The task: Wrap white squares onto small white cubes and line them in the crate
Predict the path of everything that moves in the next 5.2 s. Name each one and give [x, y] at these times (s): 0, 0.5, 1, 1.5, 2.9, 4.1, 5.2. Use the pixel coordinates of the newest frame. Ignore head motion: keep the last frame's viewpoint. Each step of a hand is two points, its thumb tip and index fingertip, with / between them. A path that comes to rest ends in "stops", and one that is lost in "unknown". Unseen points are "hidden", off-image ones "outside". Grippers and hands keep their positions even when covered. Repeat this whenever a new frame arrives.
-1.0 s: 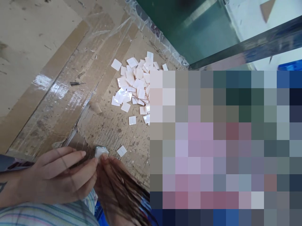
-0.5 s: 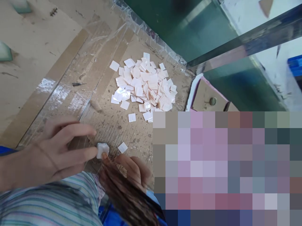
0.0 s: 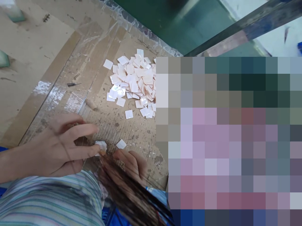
left hand: [81, 148]/[94, 148] [90, 148]/[97, 148] [94, 149]/[98, 148] [94, 148]/[98, 149] [97, 153]/[92, 156] [93, 151]/[93, 156] [97, 151]/[96, 157]
right hand: [104, 161]/[100, 153] [107, 158]/[102, 154] [106, 145]/[112, 137] [105, 145]/[112, 140] [110, 150]/[117, 141] [106, 159]/[119, 148] [105, 159]/[119, 149]

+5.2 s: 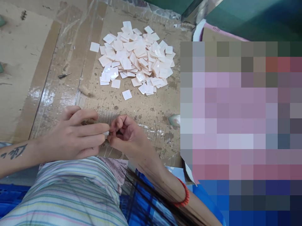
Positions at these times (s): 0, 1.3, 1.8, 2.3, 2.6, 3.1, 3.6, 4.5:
right hand: [107, 141]/[119, 130] [108, 141]/[120, 130] [109, 140]/[120, 131] [108, 138]/[120, 130] [108, 135]/[119, 127] [108, 134]/[121, 127] [109, 140]/[125, 130] [110, 141]/[125, 130]

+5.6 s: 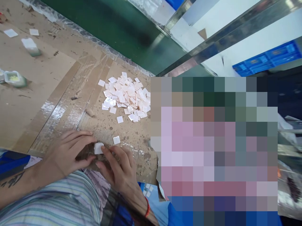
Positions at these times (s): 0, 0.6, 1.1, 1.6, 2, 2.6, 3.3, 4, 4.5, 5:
small white cube topped with a white square: [99, 148] [99, 146] [99, 146] [100, 146] [98, 147] [98, 148] [79, 58] [74, 48] stops
small white cube with yellow centre: [1, 77] [1, 77] [1, 77] [1, 77] [1, 77] [1, 77] outside [57, 122] [94, 146] [95, 146]
flat white square: [117, 140] [117, 140] [117, 140] [117, 140] [117, 140] [117, 140] [117, 140] [117, 140] [116, 150] [91, 170]
left hand: [92, 151]/[96, 141] [92, 147]/[97, 144] [94, 151]/[96, 142] [89, 153]/[97, 151] [82, 156]/[94, 158] [77, 153]/[83, 151] [8, 97]/outside unknown
right hand: [99, 162]/[102, 149] [101, 154]/[98, 150] [102, 157]/[98, 149] [104, 156]/[99, 146] [104, 156]/[99, 147] [101, 152]/[97, 150] [77, 61]/[83, 49] [114, 135]/[114, 127] [116, 150]/[114, 152] [92, 174]/[83, 172]

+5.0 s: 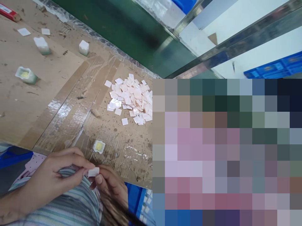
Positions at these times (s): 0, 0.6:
flat white square: [93, 171] [102, 168]
left hand: [87, 165]/[93, 168] [89, 158]/[92, 154]
right hand: [95, 175]/[86, 172] [103, 170]/[99, 169]

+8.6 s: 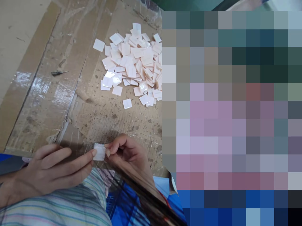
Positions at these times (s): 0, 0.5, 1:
right hand: [104, 154]/[110, 153] [104, 154]/[109, 152] [104, 161]/[107, 148]

